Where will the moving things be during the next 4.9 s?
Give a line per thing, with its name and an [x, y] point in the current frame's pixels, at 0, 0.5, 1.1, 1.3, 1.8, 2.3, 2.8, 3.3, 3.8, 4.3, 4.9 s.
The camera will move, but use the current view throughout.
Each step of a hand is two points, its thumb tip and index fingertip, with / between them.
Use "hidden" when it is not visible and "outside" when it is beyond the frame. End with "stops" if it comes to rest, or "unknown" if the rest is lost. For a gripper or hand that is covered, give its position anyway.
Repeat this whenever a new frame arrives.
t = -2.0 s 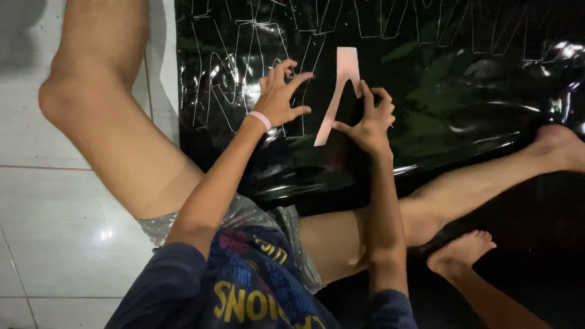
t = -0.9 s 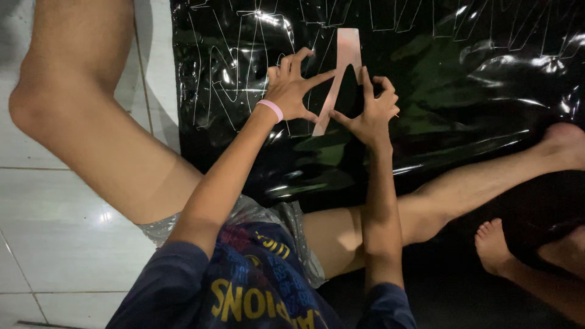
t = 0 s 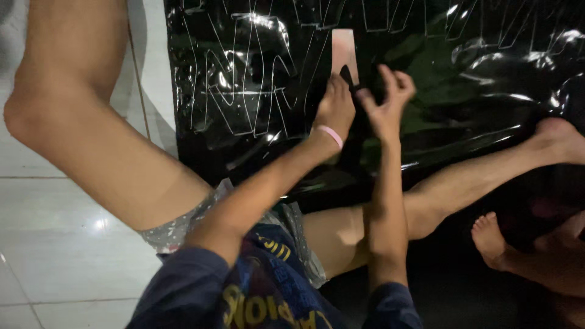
pink Y-shaped paper template: [338, 68] [339, 70] [337, 70] [338, 68] [339, 64] [340, 61] [338, 60] [338, 60] [340, 58] [310, 67] [357, 105]
thin marking pen: hidden hidden hidden [331, 23] [359, 30] [341, 85] [326, 132] [360, 77] [366, 82] hidden hidden
left hand: [347, 96]/[339, 72] [328, 121]/[352, 90] [314, 117]/[353, 89] [322, 110]/[354, 74] [326, 104]/[351, 75] [319, 100]/[351, 73] [317, 98]/[347, 67] [316, 121]/[350, 61] [310, 119]/[353, 62] [283, 65]/[270, 52] [326, 126]/[327, 109]
right hand: [361, 89]/[382, 64] [331, 118]/[323, 122] [360, 60]/[343, 50] [350, 21]/[346, 20] [375, 39]/[366, 34] [349, 151]/[335, 140] [343, 137]/[332, 133] [378, 85]/[366, 74] [382, 85]/[374, 79] [436, 120]/[428, 120] [360, 125]/[378, 76]

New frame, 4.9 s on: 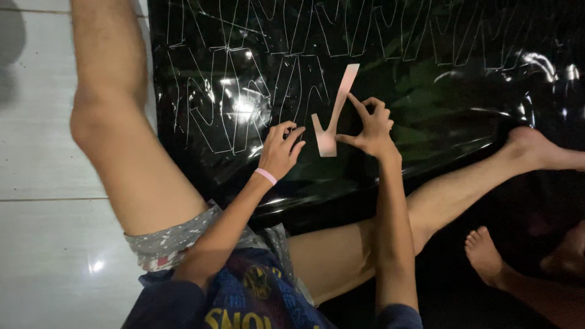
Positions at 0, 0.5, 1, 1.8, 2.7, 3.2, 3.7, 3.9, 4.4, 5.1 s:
pink Y-shaped paper template: [333, 123] [330, 121] [330, 120] [329, 121] [331, 117] [336, 120] [336, 123] [335, 122] [332, 122] [336, 101]
thin marking pen: hidden hidden hidden hidden hidden hidden hidden [311, 110] [329, 89] [356, 55]
left hand: [303, 143]/[303, 127] [306, 147]/[312, 127] [305, 147]/[311, 127] [305, 148]/[311, 127] [324, 143]/[324, 126] [373, 151]/[370, 135] [327, 142]/[325, 130] [336, 140]/[333, 126] [316, 139]/[322, 127] [327, 132]/[341, 107]

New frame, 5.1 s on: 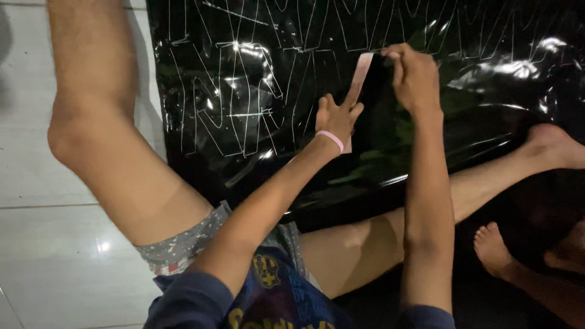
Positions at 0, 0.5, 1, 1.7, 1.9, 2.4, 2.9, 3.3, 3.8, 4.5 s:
pink Y-shaped paper template: [352, 98] [348, 117] [348, 123] [407, 115] [412, 116] [392, 110] [348, 178] [332, 219] [329, 220] [316, 217]
thin marking pen: [378, 51] [356, 153] [365, 157] hidden hidden hidden hidden hidden hidden hidden
left hand: [342, 132]/[357, 105] [333, 133]/[352, 103] [332, 139]/[359, 110] [379, 128]/[374, 100] [289, 181]/[292, 165] [171, 244]/[154, 238] [219, 269]/[209, 255] [226, 274]/[220, 264] [224, 267]/[216, 263] [306, 225]/[310, 210]
right hand: [393, 50]/[388, 50] [369, 158]/[362, 152] [381, 164]/[375, 159] [418, 161]/[416, 158] [394, 147]/[428, 132] [370, 145]/[400, 126] [333, 201]/[343, 189] [322, 232]/[329, 226] [320, 231]/[341, 219] [309, 228]/[327, 213]

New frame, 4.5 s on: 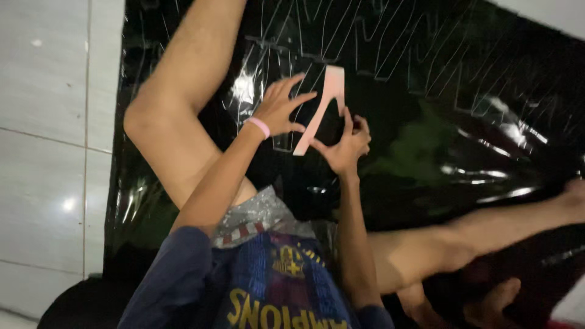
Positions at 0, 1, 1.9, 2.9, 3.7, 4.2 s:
pink Y-shaped paper template: [326, 102] [329, 102] [334, 101] [335, 101] [337, 96] [336, 94]
thin marking pen: hidden [371, 155] hidden [334, 65] [314, 125] [303, 159]
left hand: [301, 133]/[315, 96] [301, 146]/[325, 106] [345, 142]/[353, 107] [327, 133]/[348, 108] [314, 131]/[347, 109] [314, 127]/[347, 106]
right hand: [308, 138]/[349, 104] [312, 142]/[352, 110] [313, 144]/[305, 136] [348, 62]/[342, 65] [365, 137]/[355, 128] [320, 172]/[309, 166]

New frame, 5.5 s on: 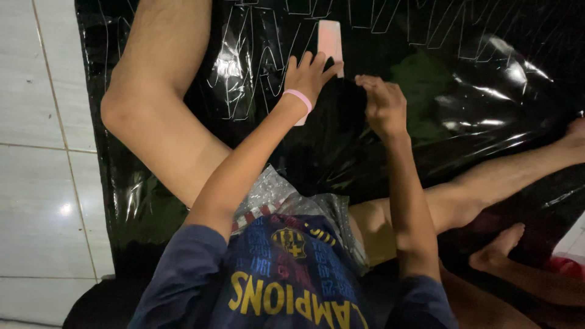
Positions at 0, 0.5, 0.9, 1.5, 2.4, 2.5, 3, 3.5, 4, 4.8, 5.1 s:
pink Y-shaped paper template: [327, 55] [317, 97] [342, 100] [341, 97] [340, 96] [340, 96] [342, 95] [345, 97] [344, 99] [345, 92] [349, 82]
thin marking pen: [353, 80] [380, 94] [401, 105] [401, 104] [401, 104] [401, 104] hidden hidden hidden hidden [375, 33]
left hand: [309, 87]/[340, 58] [301, 99]/[296, 91] [312, 127]/[312, 106] [314, 133]/[320, 106] [314, 133]/[320, 106] [315, 133]/[321, 105] [338, 114]/[334, 98] [368, 133]/[361, 114] [332, 124]/[337, 122] [330, 112]/[338, 94] [334, 111]/[346, 85]
right hand: [370, 89]/[361, 84] [397, 128]/[396, 124] [337, 114]/[365, 68] [334, 113]/[363, 68] [334, 111]/[364, 67] [334, 111]/[363, 66] [354, 89]/[376, 59] [330, 130]/[328, 126] [345, 101]/[334, 83] [374, 89]/[360, 80] [386, 32]/[380, 34]

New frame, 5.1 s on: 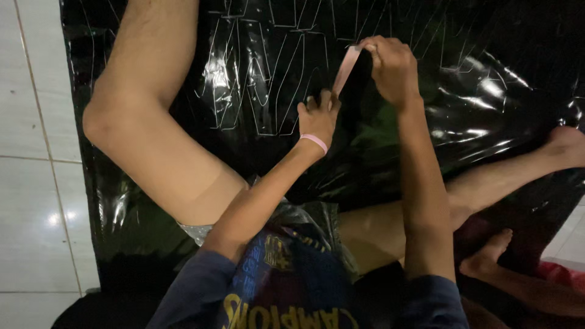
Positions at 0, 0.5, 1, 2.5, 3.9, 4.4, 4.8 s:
pink Y-shaped paper template: [336, 91] [335, 92] [329, 102] [367, 103] [358, 85] stops
thin marking pen: [359, 45] [368, 52] [318, 148] [403, 150] [405, 132] [405, 133] hidden
left hand: [323, 119]/[334, 94] [329, 117]/[339, 92] [307, 130]/[331, 92] [329, 120]/[337, 77] [329, 137]/[349, 96] [339, 127]/[350, 90] [366, 126]/[381, 96]
right hand: [370, 44]/[364, 46] [381, 63]/[372, 58] [341, 162]/[330, 153] [347, 137]/[386, 102] [339, 127]/[377, 86] [344, 123]/[385, 86] [359, 120]/[358, 106]

